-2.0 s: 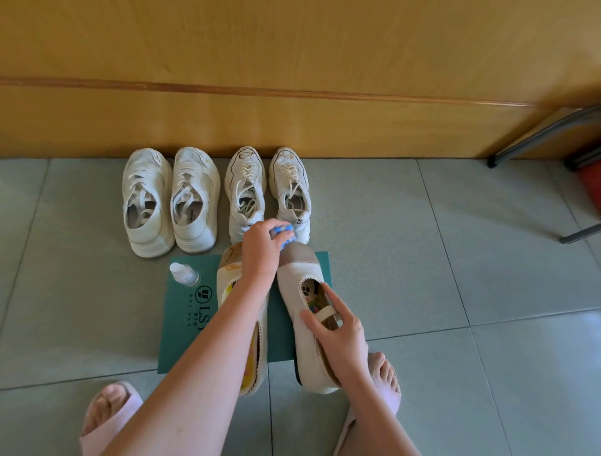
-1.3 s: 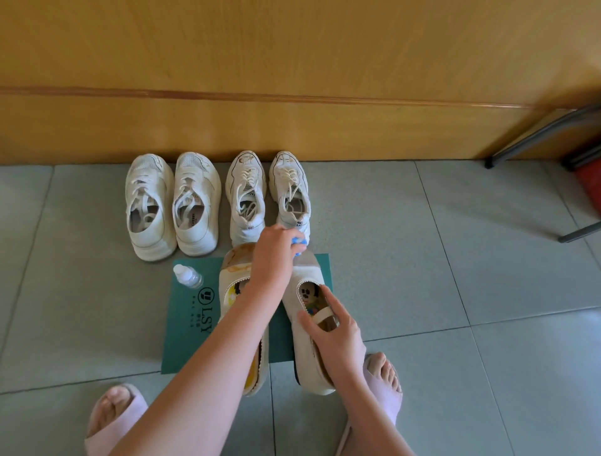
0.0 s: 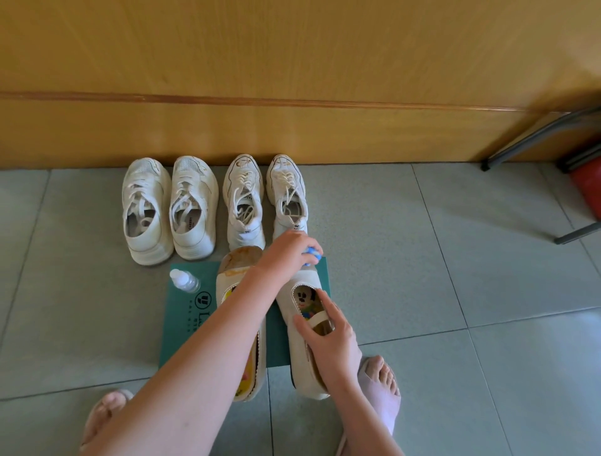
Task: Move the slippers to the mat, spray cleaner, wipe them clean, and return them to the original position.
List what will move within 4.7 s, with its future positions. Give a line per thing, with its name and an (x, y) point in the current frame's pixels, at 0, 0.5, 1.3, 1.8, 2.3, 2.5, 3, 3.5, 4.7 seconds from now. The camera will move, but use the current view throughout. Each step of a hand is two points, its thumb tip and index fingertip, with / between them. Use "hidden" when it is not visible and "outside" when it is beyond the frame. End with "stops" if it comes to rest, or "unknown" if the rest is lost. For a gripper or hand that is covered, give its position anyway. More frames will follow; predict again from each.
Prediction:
blue and white cloth: (313, 255) (288, 250) (296, 334) (306, 388) (297, 417) (282, 396) (263, 363) (328, 342) (341, 322)
left hand: (316, 258)/(319, 253) (291, 250)/(292, 240) (307, 337)/(302, 322) (318, 390)/(315, 373) (306, 410)/(305, 400) (292, 389)/(288, 374) (264, 351)/(260, 337) (300, 327)/(325, 327) (291, 370)/(279, 349)
right hand: (296, 314)/(319, 286) (299, 314)/(320, 286) (307, 313)/(322, 289) (305, 311)/(323, 287) (299, 308)/(322, 285) (293, 310)/(320, 285) (308, 306)/(321, 289) (315, 356)/(323, 326) (333, 322)/(333, 310)

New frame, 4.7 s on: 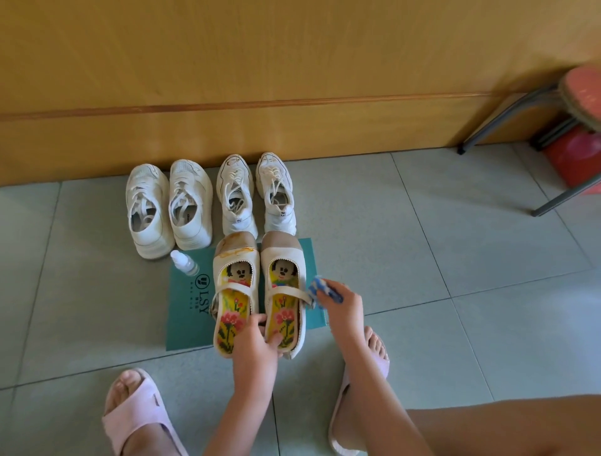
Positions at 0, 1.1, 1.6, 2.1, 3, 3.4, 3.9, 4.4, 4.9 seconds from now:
blue and white cloth: (325, 291) (304, 317) (276, 266) (270, 238) (223, 268) (224, 236) (233, 251) (236, 243) (225, 239)
left hand: (282, 332)/(270, 316) (266, 314)/(265, 311) (238, 286)/(204, 279) stops
right hand: (317, 290)/(317, 281) (303, 325)/(301, 313) (272, 260)/(270, 258) (263, 233)/(265, 230) (232, 272)/(222, 269) (227, 232)/(229, 243) (234, 250)/(221, 243) (231, 249)/(234, 242) (229, 239)/(226, 243)

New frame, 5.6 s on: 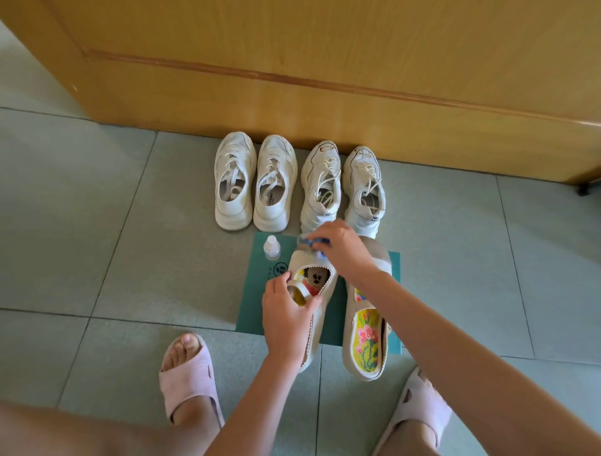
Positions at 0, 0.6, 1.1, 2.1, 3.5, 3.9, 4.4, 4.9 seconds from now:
blue and white cloth: (314, 244) (294, 265) (342, 245) (330, 263) (319, 243) (315, 261) (319, 245) (317, 286)
cream strap shoe with floral insole: (307, 297) (309, 300) (309, 296) (302, 299) (292, 297) (296, 297) stops
left hand: (320, 291)/(288, 269) (319, 291)/(289, 271) (313, 290)/(289, 270) (292, 285)/(289, 274) (280, 285)/(275, 276) (286, 284)/(285, 274) stops
right hand: (318, 243)/(309, 240) (300, 265)/(294, 266) (348, 245)/(340, 239) (328, 267)/(326, 251) (320, 247)/(320, 229) (313, 265)/(310, 248) (324, 254)/(316, 240) (318, 290)/(311, 284)

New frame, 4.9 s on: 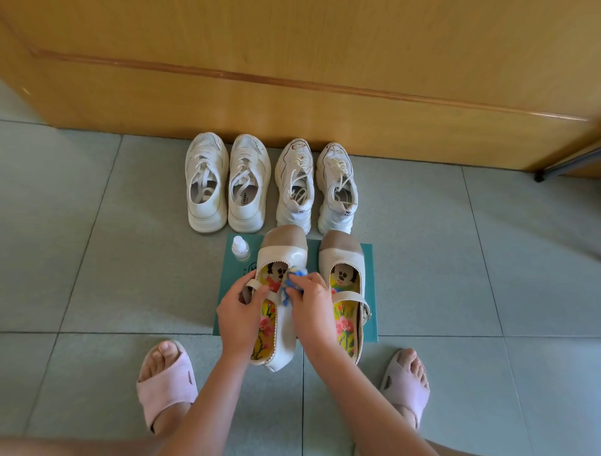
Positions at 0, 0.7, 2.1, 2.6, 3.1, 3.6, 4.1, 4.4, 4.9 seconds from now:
blue and white cloth: (293, 283) (292, 293) (279, 229) (264, 258) (267, 240) (292, 235) (293, 271) (285, 288) (286, 301)
right hand: (294, 286)/(287, 281) (294, 297)/(289, 283) (288, 231)/(278, 221) (266, 261)/(255, 256) (267, 237)/(264, 234) (301, 234)/(292, 222) (296, 290)/(300, 266) (286, 303)/(291, 284) (291, 308)/(294, 293)

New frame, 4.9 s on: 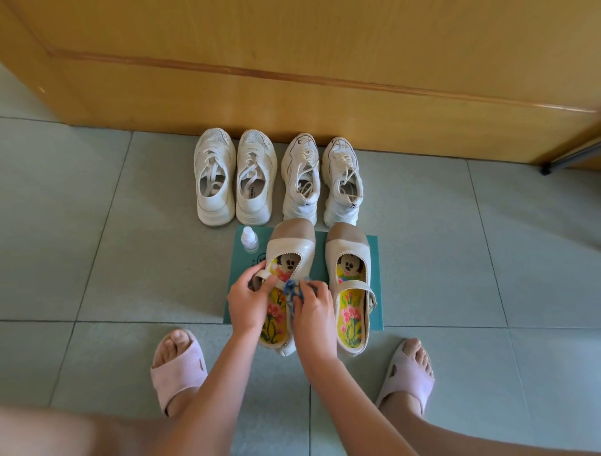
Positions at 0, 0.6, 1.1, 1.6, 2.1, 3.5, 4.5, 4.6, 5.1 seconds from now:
blue and white cloth: (294, 291) (296, 354) (302, 311) (223, 296) (220, 295) (270, 290) (282, 360) (281, 365) (237, 323)
left hand: (274, 273)/(267, 262) (276, 273)/(268, 262) (250, 266)/(254, 265) (222, 280)/(224, 275) (217, 278)/(222, 272) (270, 281)/(274, 275) (281, 349)/(283, 340) (280, 352)/(284, 346) (231, 315)/(237, 315)
right hand: (299, 297)/(302, 283) (295, 355)/(295, 338) (300, 313)/(308, 293) (267, 281)/(299, 254) (250, 289)/(310, 247) (286, 292)/(317, 255) (277, 293)/(310, 256) (276, 294)/(310, 255) (283, 296)/(309, 265)

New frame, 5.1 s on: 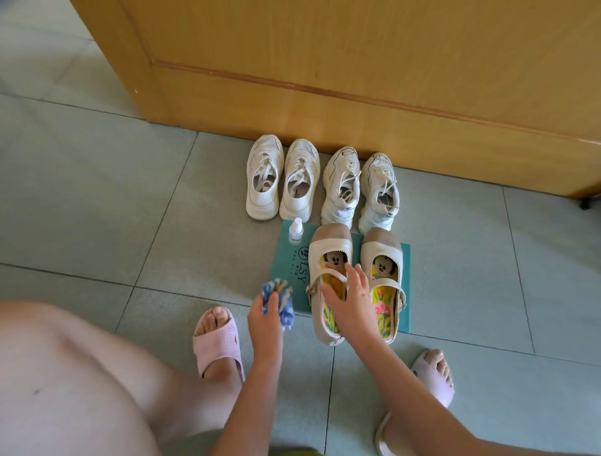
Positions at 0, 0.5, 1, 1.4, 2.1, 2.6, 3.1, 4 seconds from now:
blue and white cloth: (279, 301) (295, 279) stops
left hand: (274, 294)/(280, 295) (272, 278)/(269, 267) (323, 315)/(318, 310) (324, 310)/(320, 307) (329, 319)/(317, 312) (321, 320)/(314, 312) (318, 319)/(313, 313) (343, 296)/(343, 292)
right hand: (324, 281)/(348, 258) (343, 312)/(346, 309) (334, 322)/(342, 325) (340, 321)/(346, 324) (344, 314)/(346, 315) (344, 309)/(351, 302) (347, 299)/(349, 282) (383, 303)/(390, 304)

